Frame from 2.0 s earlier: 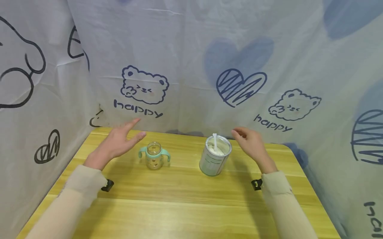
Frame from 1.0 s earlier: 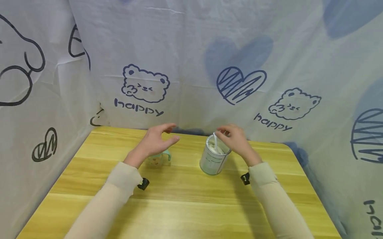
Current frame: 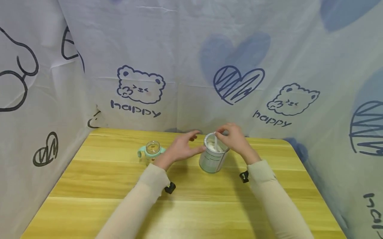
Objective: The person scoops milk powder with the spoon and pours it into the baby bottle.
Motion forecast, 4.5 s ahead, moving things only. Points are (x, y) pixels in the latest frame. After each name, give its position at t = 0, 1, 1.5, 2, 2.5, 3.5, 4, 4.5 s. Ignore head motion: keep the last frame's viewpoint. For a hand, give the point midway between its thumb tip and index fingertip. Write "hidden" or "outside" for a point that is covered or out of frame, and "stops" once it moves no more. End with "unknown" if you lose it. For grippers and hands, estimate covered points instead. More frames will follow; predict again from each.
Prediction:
left hand: (202, 139) (211, 141) stops
right hand: (213, 133) (223, 133) (223, 134) (224, 134) (226, 133) (226, 138) (227, 136) (229, 133)

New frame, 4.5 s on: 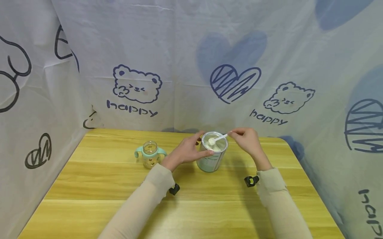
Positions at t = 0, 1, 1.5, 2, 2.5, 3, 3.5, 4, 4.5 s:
white plastic measuring spoon: (220, 137) (222, 132) (209, 130) (195, 130) (184, 133) (172, 135) (162, 137) (159, 138) (157, 140)
left hand: (208, 141) (191, 132) (173, 133) (160, 135) (152, 139) (150, 145) (150, 147) unknown
right hand: (226, 132) (230, 129) (219, 127) (204, 125) (193, 127) (180, 129) (172, 131) (169, 131) (166, 135)

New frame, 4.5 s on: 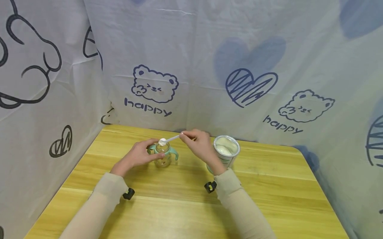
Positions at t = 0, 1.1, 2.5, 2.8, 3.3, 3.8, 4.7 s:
white plastic measuring spoon: (171, 139) (169, 142) (169, 145) (169, 146) (171, 146) (169, 146) (185, 134)
right hand: (179, 135) (178, 143) (178, 147) (179, 147) (180, 147) (178, 146) (194, 134)

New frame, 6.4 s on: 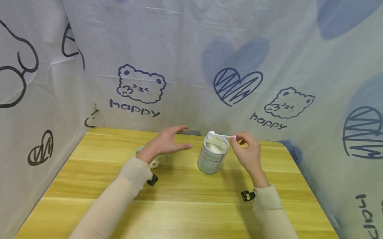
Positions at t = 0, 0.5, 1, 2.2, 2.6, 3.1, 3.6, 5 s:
white plastic measuring spoon: (221, 136) (226, 140) (223, 144) (217, 144) (216, 145) (215, 146) (215, 148) (218, 146)
left hand: (189, 135) (201, 138) (207, 141) stops
right hand: (228, 137) (232, 142) (230, 145) (222, 143) (220, 144) (218, 146) (217, 147) (223, 144)

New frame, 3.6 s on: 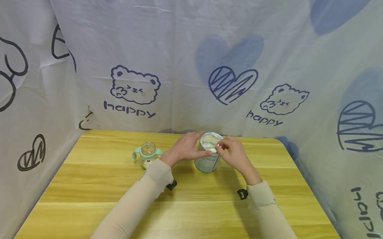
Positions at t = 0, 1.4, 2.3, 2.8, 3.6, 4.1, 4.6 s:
white plastic measuring spoon: (212, 147) (215, 145) (215, 145) (216, 143) (217, 143) (217, 142) (219, 140)
right hand: (214, 146) (219, 143) (220, 143) (224, 141) (226, 140) (226, 139) (229, 138)

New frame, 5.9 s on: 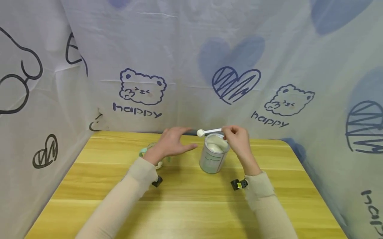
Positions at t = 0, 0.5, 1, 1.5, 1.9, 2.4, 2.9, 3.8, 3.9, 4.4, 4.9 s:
white plastic measuring spoon: (209, 131) (200, 131) (191, 133) (182, 134) (175, 134) (168, 137) (165, 139) (163, 140) stops
left hand: (193, 136) (177, 137) (165, 140) (157, 144) stops
right hand: (220, 129) (210, 130) (200, 130) (192, 132) (185, 131) (179, 133) (175, 134) (173, 136) (172, 136) (171, 137) (170, 140)

